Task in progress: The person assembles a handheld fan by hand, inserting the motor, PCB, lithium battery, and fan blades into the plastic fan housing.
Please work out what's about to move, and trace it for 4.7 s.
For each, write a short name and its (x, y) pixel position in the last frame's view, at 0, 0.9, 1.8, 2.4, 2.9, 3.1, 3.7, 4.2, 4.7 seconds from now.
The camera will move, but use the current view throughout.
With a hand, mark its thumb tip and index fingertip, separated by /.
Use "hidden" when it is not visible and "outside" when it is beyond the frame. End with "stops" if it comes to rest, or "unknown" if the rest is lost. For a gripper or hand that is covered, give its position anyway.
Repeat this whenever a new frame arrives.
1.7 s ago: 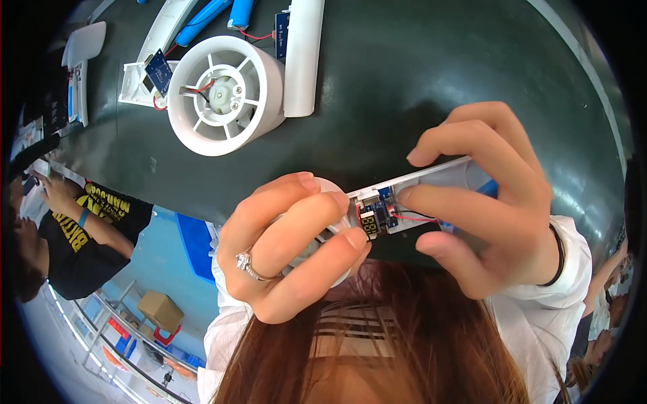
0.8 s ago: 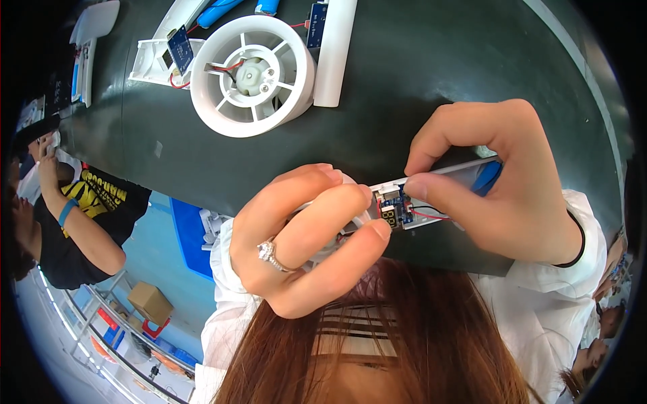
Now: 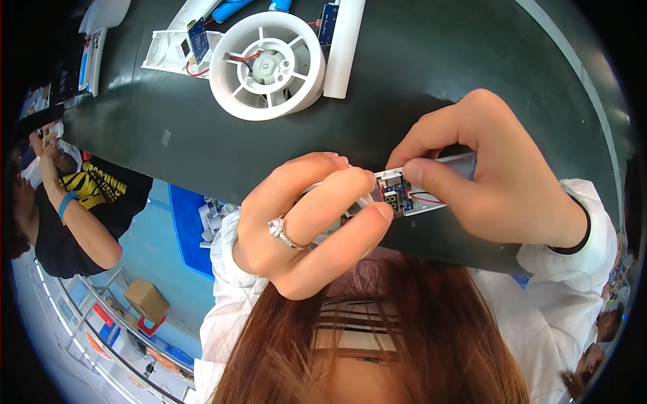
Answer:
white fan housing with board and battery: (374, 197) (376, 197) (373, 199) (374, 198) (398, 183) (379, 219) hidden hidden hidden
left hand: (367, 189)/(376, 195) (363, 192)/(379, 196) (371, 195)/(373, 197) (367, 195)/(374, 200) (379, 195)/(394, 190) (376, 197)/(385, 194) unknown
right hand: (424, 159)/(413, 163) (410, 163)/(406, 165) (461, 200)/(432, 155) (430, 205)/(416, 163) (427, 196)/(420, 156) (407, 199)/(406, 162) (470, 16)/outside unknown

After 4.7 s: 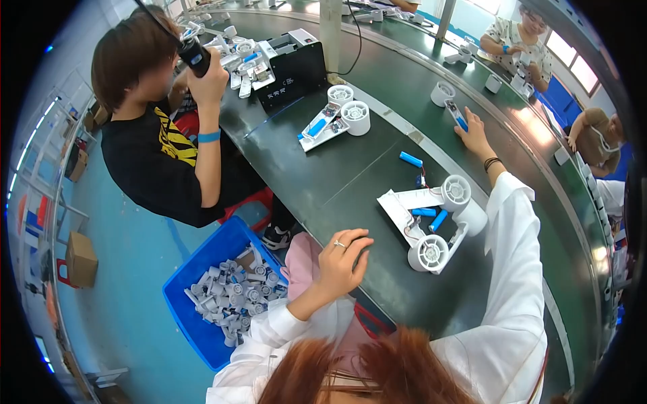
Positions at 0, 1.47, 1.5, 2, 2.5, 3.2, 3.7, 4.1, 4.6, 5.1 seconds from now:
white fan housing with board and battery: (448, 102) (457, 118) (457, 118) hidden hidden hidden hidden hidden hidden hidden
white fan housing with motor: (420, 242) (466, 308) (465, 308) (476, 320) (452, 310) (462, 318) (462, 318) (470, 329) (462, 334) (459, 342)
blue circuit board with display: hidden (457, 316) (457, 317) (472, 328) (445, 316) (462, 332) (456, 348) (478, 348) (475, 340) (467, 343)
blue cylindrical battery: (424, 212) (427, 312) (429, 318) (446, 334) (427, 352) (436, 358) (452, 364) (452, 364) (467, 360) (464, 363)
left hand: (366, 252)/(370, 240) (427, 353)/(446, 329) (429, 359)/(449, 335) (432, 338)/(453, 326) (424, 354)/(427, 347) (431, 361)/(438, 352) (439, 365)/(449, 350) (452, 335)/(472, 330) (446, 339)/(463, 335) (448, 346)/(468, 339)
right hand: (458, 128)/(467, 107) (448, 321)/(443, 305) (450, 323)/(445, 308) (473, 333)/(466, 320) (457, 319)/(453, 302) (466, 343)/(472, 334) (442, 354)/(460, 335) (462, 352)/(486, 341) (462, 348)/(485, 330) (454, 355)/(474, 331)

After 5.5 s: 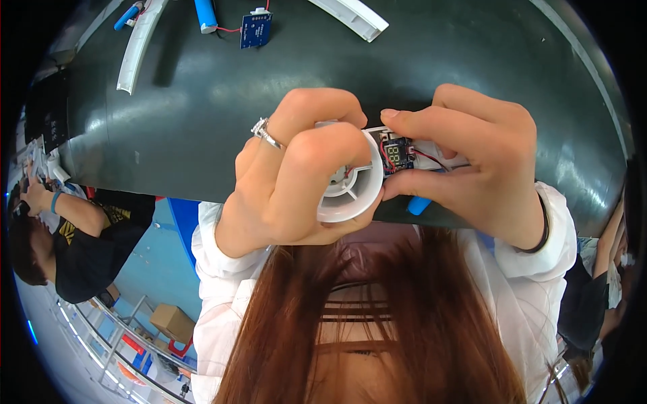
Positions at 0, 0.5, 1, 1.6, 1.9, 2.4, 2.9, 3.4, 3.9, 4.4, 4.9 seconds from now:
white fan housing with motor: (371, 165) (370, 164) (360, 162) (372, 166) (382, 171) (392, 173) (364, 164) (374, 160) (375, 161) (379, 164) (331, 151)
blue circuit board with display: (397, 154) (398, 153) (389, 153) (409, 160) (419, 161) (428, 158) (386, 149) (398, 149) (398, 150) (399, 150) (363, 131)
blue cylindrical battery: (422, 201) (416, 205) (400, 206) (407, 209) (419, 208) (443, 211) (418, 207) (432, 192) (428, 192) (433, 194) (420, 158)
left hand: (373, 184)/(352, 145) (364, 187)/(348, 147) (358, 192)/(328, 165) (377, 186)/(355, 154) (383, 180)/(375, 151) (363, 188)/(407, 152) (356, 167)/(360, 131) (356, 173)/(364, 133) (366, 175)/(367, 142) (365, 168)/(370, 143) (332, 159)/(306, 110)
right hand: (398, 185)/(392, 122) (405, 181)/(389, 123) (424, 173)/(381, 121) (439, 172)/(407, 123) (436, 174)/(406, 127) (430, 176)/(408, 130) (409, 165)/(389, 124) (444, 133)/(410, 89) (404, 127)/(418, 121) (406, 124)/(415, 124) (432, 109)/(399, 92)

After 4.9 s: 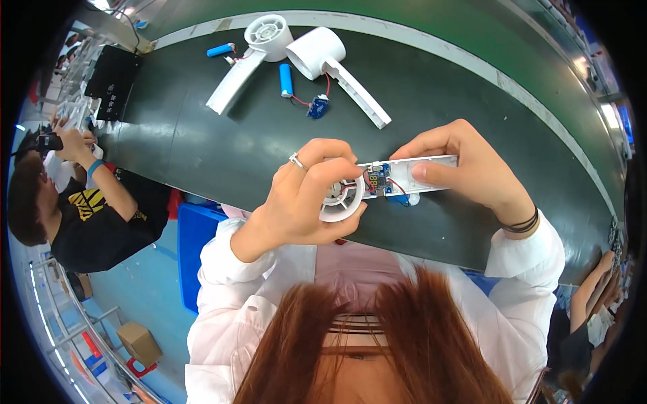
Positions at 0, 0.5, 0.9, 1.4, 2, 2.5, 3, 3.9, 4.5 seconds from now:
white fan housing with motor: (362, 185) (330, 97) (317, 73) outside outside outside stops
white fan housing with motor: (255, 54) (255, 54) (255, 54) (255, 54) (255, 54) (261, 62) (291, 69) (411, 150) (428, 157)
blue circuit board with display: (377, 179) (356, 84) (342, 64) outside outside outside stops
blue cylindrical battery: (403, 198) (386, 118) (380, 99) outside outside outside stops
blue circuit board with display: (231, 60) (231, 60) (231, 60) (231, 60) (231, 60) (266, 79) (304, 103) (412, 191) (456, 172)
blue cylindrical battery: (220, 49) (220, 49) (220, 49) (220, 49) (220, 49) (229, 65) (252, 100) (365, 204) (428, 197)
left hand: (353, 201)/(353, 165) (332, 131)/(337, 81) (323, 121)/(312, 52) outside outside (256, 102)/(260, 78) (301, 116)/(299, 94) (403, 179)/(407, 139) (425, 182)/(426, 145)
right hand: (413, 175)/(397, 166) (390, 88)/(381, 84) (376, 67)/(371, 64) outside outside (260, 112)/(258, 63) (324, 105)/(298, 70) (436, 197)/(439, 179) (446, 175)/(444, 170)

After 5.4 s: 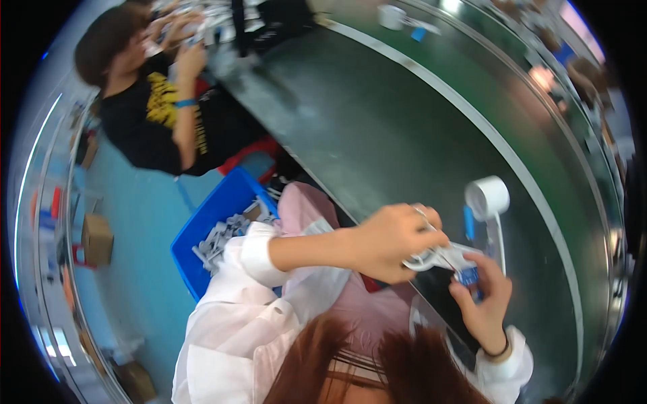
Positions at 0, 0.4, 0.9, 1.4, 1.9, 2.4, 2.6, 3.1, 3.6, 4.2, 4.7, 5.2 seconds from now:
white fan housing with motor: (440, 254) (434, 262) (449, 264) (431, 259) (417, 260) (439, 260) (433, 260) (439, 271) (446, 262) (442, 262) stops
blue circuit board with display: (467, 275) (470, 278) (468, 280) (468, 272) (437, 269) (472, 257) (470, 274) (462, 300) (441, 292) (433, 295) (436, 291) (439, 299)
blue cylindrical battery: (477, 295) (483, 300) (477, 302) (473, 296) (447, 296) (488, 277) (486, 297) (470, 308) (454, 319) (453, 320) (449, 320) (454, 322)
left hand: (420, 264)/(444, 244) (415, 270)/(442, 260) (426, 268)/(461, 263) (424, 280)/(459, 280) (384, 278)/(435, 264) (413, 271)/(448, 261) (409, 264)/(445, 260) (415, 275)/(442, 272) (427, 269)/(445, 260) (426, 266)/(443, 261) stops
right hand: (453, 284)/(467, 256) (456, 289)/(478, 271) (451, 293)/(475, 271) (451, 281)/(478, 261) (425, 280)/(445, 261) (463, 268)/(474, 253) (458, 285)/(474, 267) (455, 305)/(468, 299) (434, 305)/(440, 301) (429, 313)/(438, 306) (423, 303)/(443, 282) (429, 315)/(444, 287)

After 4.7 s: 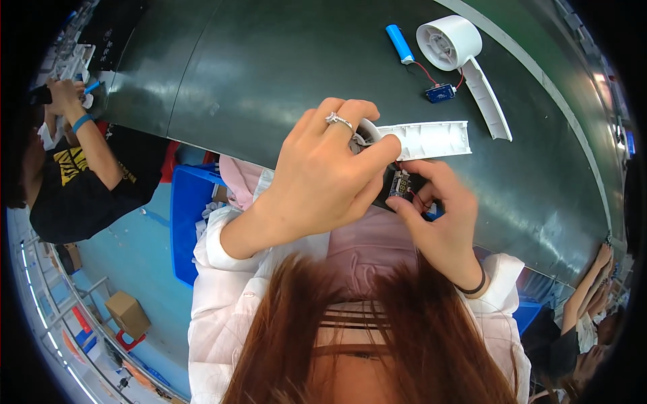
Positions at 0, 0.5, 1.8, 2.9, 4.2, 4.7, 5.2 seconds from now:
white fan housing with motor: (382, 142) (382, 146) (394, 169) (391, 166) (366, 164) (370, 170) (367, 136)
blue circuit board with display: (400, 186) (408, 193) (427, 149) (437, 152) (389, 160) (390, 166) (384, 132)
blue cylindrical battery: (435, 212) (443, 213) (469, 177) hidden hidden hidden (426, 163)
left hand: (370, 161)/(386, 145) (373, 159)/(389, 147) (382, 180)/(383, 140) (374, 179)/(392, 157) (373, 172)/(354, 144) (372, 173)/(362, 146) (364, 148)/(351, 109)
right hand: (393, 205)/(403, 171) (408, 216)/(408, 176) (425, 170)/(434, 134) (440, 165)/(446, 134) (392, 184)/(390, 141) (398, 186)/(393, 148) (401, 141)/(383, 113)

